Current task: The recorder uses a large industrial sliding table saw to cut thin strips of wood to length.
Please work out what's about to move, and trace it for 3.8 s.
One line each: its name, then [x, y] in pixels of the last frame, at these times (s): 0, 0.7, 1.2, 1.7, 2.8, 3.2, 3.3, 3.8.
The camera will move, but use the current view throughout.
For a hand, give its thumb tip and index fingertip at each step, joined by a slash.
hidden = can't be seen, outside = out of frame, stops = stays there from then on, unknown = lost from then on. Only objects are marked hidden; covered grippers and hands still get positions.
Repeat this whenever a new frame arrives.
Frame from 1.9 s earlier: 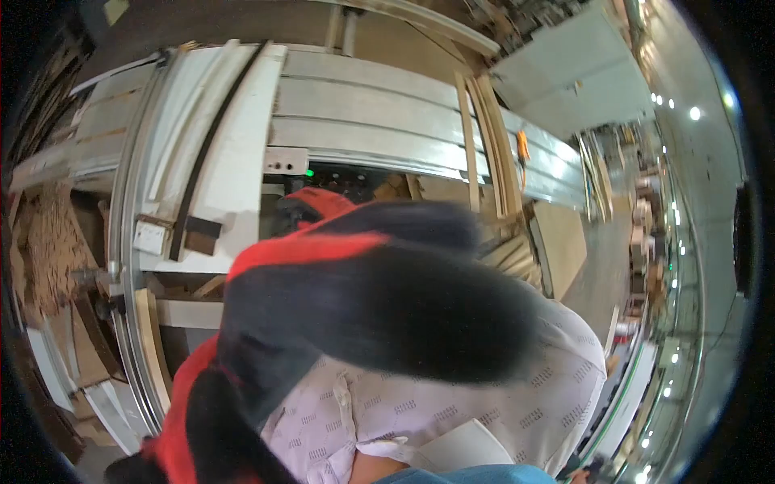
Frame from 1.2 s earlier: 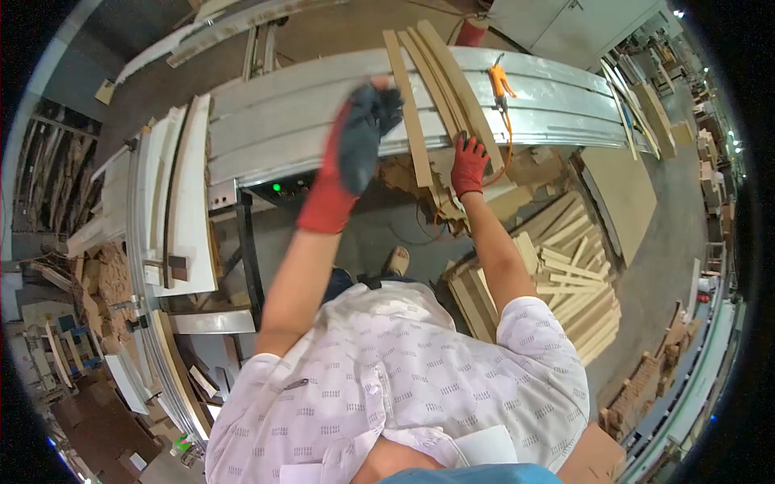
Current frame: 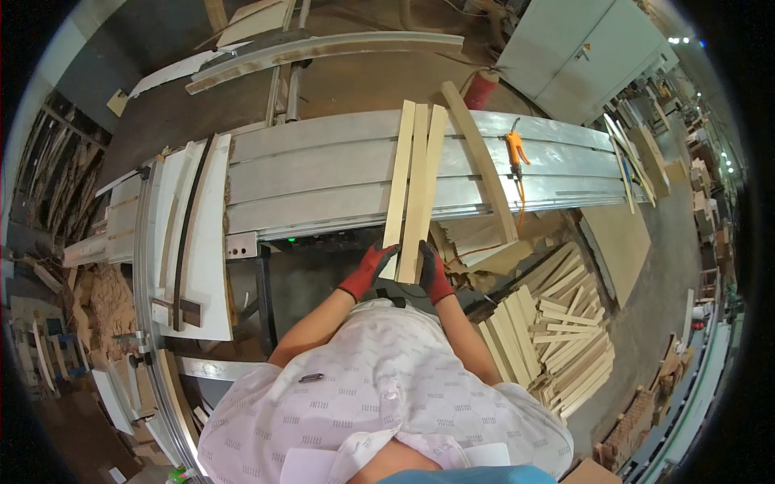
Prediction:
bundle of thin pale wood strips: [415, 191] [403, 193] [408, 195] [390, 185] [99, 211] [97, 220] [98, 213] [153, 163]
left hand: [397, 248]/[397, 242] [387, 251]/[393, 249] [371, 244]/[374, 244] [369, 254]/[376, 242] [184, 240]/[170, 239] [186, 236]/[170, 239] [187, 237]/[172, 241] [172, 263]/[158, 274]
right hand: [424, 243]/[414, 242] [418, 244]/[411, 246] [409, 245]/[410, 243] [391, 242]/[399, 234] [116, 256]/[115, 233] [124, 252]/[123, 232] [129, 254]/[125, 234] [166, 157]/[161, 144]

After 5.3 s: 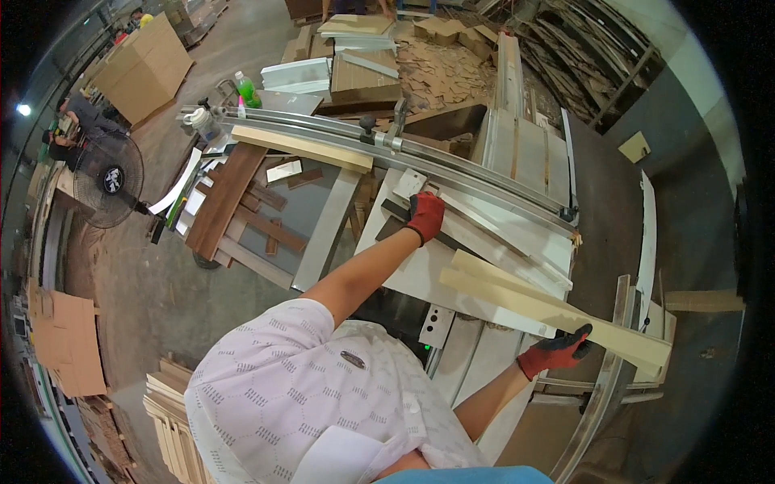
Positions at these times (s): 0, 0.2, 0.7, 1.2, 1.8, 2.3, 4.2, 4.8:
bundle of thin pale wood strips: [551, 312] [552, 313] [550, 315] [551, 317] [549, 327] [547, 323] [491, 242] [501, 257]
small white spacer block: [430, 190] [431, 190] [429, 188] [431, 191] [432, 188] [433, 189] [421, 255] [421, 255]
left hand: [430, 216]/[430, 207] [432, 216]/[436, 207] [433, 212]/[437, 189] [437, 213]/[439, 196] [436, 204]/[437, 193] [435, 208]/[438, 200] [464, 240]/[481, 225] [462, 242]/[487, 230]
right hand: [585, 328]/[588, 327] [584, 330]/[588, 330] [582, 331]/[587, 330] [580, 335]/[586, 334] [580, 343]/[583, 341] [578, 342]/[583, 342] [529, 284]/[522, 288] [566, 301]/[566, 303]

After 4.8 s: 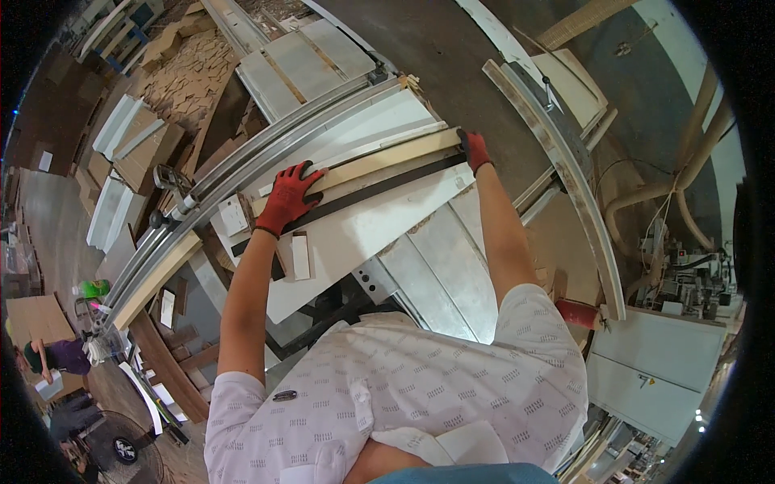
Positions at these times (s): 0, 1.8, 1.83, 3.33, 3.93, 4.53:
bundle of thin pale wood strips: [363, 166] [353, 168] [354, 167] [351, 170] [343, 165] [356, 168]
left hand: [318, 198]/[325, 168] [345, 185]/[352, 163] [344, 185]/[350, 163] [356, 182]/[358, 161] [317, 196]/[306, 164] [303, 203]/[313, 178]
right hand: [457, 132]/[458, 132] [421, 152]/[414, 123] [415, 160]/[398, 129] [398, 143]/[391, 125] [404, 137]/[401, 116] [448, 135]/[460, 135]

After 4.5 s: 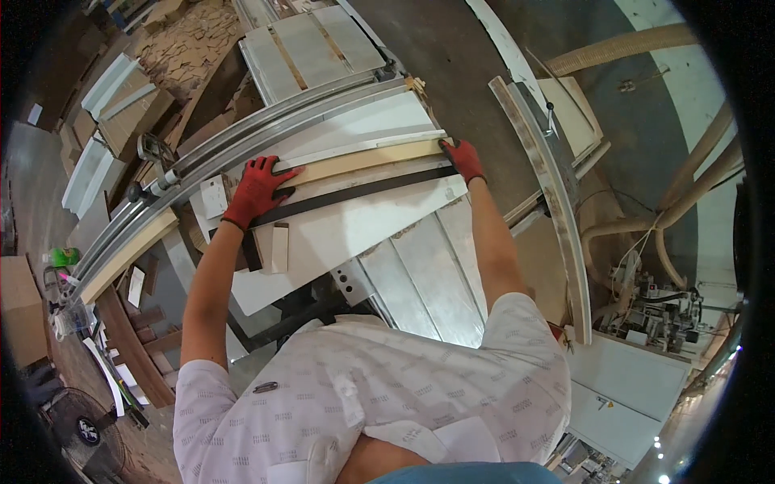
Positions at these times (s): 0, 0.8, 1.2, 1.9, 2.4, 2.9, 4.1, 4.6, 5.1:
bundle of thin pale wood strips: [345, 163] [331, 167] [327, 167] [339, 162] stops
left hand: [286, 193]/[301, 168] [308, 186]/[318, 164] [303, 189]/[306, 152] [298, 188]/[298, 152] [294, 186]/[297, 150] [294, 187]/[296, 150] [300, 183]/[298, 148] stops
right hand: [442, 143]/[453, 145] [378, 168]/[375, 133] unknown

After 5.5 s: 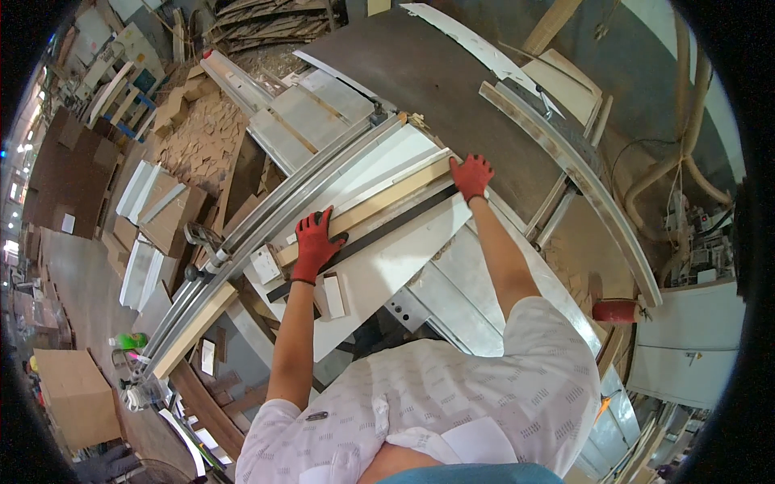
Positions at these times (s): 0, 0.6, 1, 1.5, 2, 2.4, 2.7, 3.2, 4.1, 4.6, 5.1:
bundle of thin pale wood strips: [369, 207] [396, 191] [399, 151] [412, 183] [394, 208] [380, 206] stops
small white spacer block: [333, 295] [333, 295] [333, 295] [332, 286] [279, 255] [279, 253] [283, 247] [278, 257] stops
left hand: [344, 237]/[331, 207] [409, 186]/[411, 170] [397, 91]/[364, 68] [343, 296]/[319, 289] [291, 259]/[278, 261] [291, 253]/[274, 250] [300, 251]/[280, 245] [349, 237]/[348, 211] [349, 235]/[349, 207] [368, 223]/[369, 200] [373, 225]/[371, 202]
right hand: [448, 162]/[465, 157] [487, 147]/[486, 149] [363, 204]/[411, 151] [446, 210]/[450, 178] [434, 207]/[418, 181] [404, 208]/[392, 184] [404, 210]/[394, 181] [413, 186]/[422, 157] [464, 146]/[470, 152] [459, 151]/[469, 151] [460, 152]/[474, 155]

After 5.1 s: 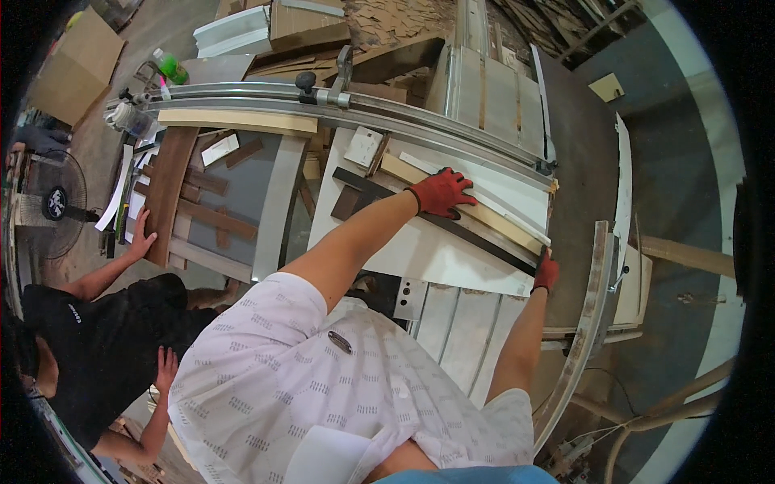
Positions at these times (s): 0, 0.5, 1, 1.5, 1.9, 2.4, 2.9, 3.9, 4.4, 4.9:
bundle of thin pale wood strips: [467, 206] [467, 206] [472, 208] [465, 204] [472, 206] [462, 193] [465, 190] [465, 190] [471, 190] [450, 175]
left hand: [457, 216]/[475, 202] [458, 214]/[472, 203] [455, 213]/[471, 203] [445, 210]/[466, 196] [457, 201]/[457, 168] [434, 198]/[450, 165] [439, 192]/[444, 162] [437, 191]/[444, 165] [441, 189]/[449, 160] [433, 198]/[439, 170]
right hand: [545, 246]/[548, 257] [529, 243]/[555, 242] [483, 227]/[503, 205] [485, 227]/[500, 202] [494, 230]/[511, 208] [495, 223]/[509, 200] [495, 219]/[508, 194] [497, 219]/[509, 195] [494, 218]/[514, 196] [424, 172]/[439, 141]

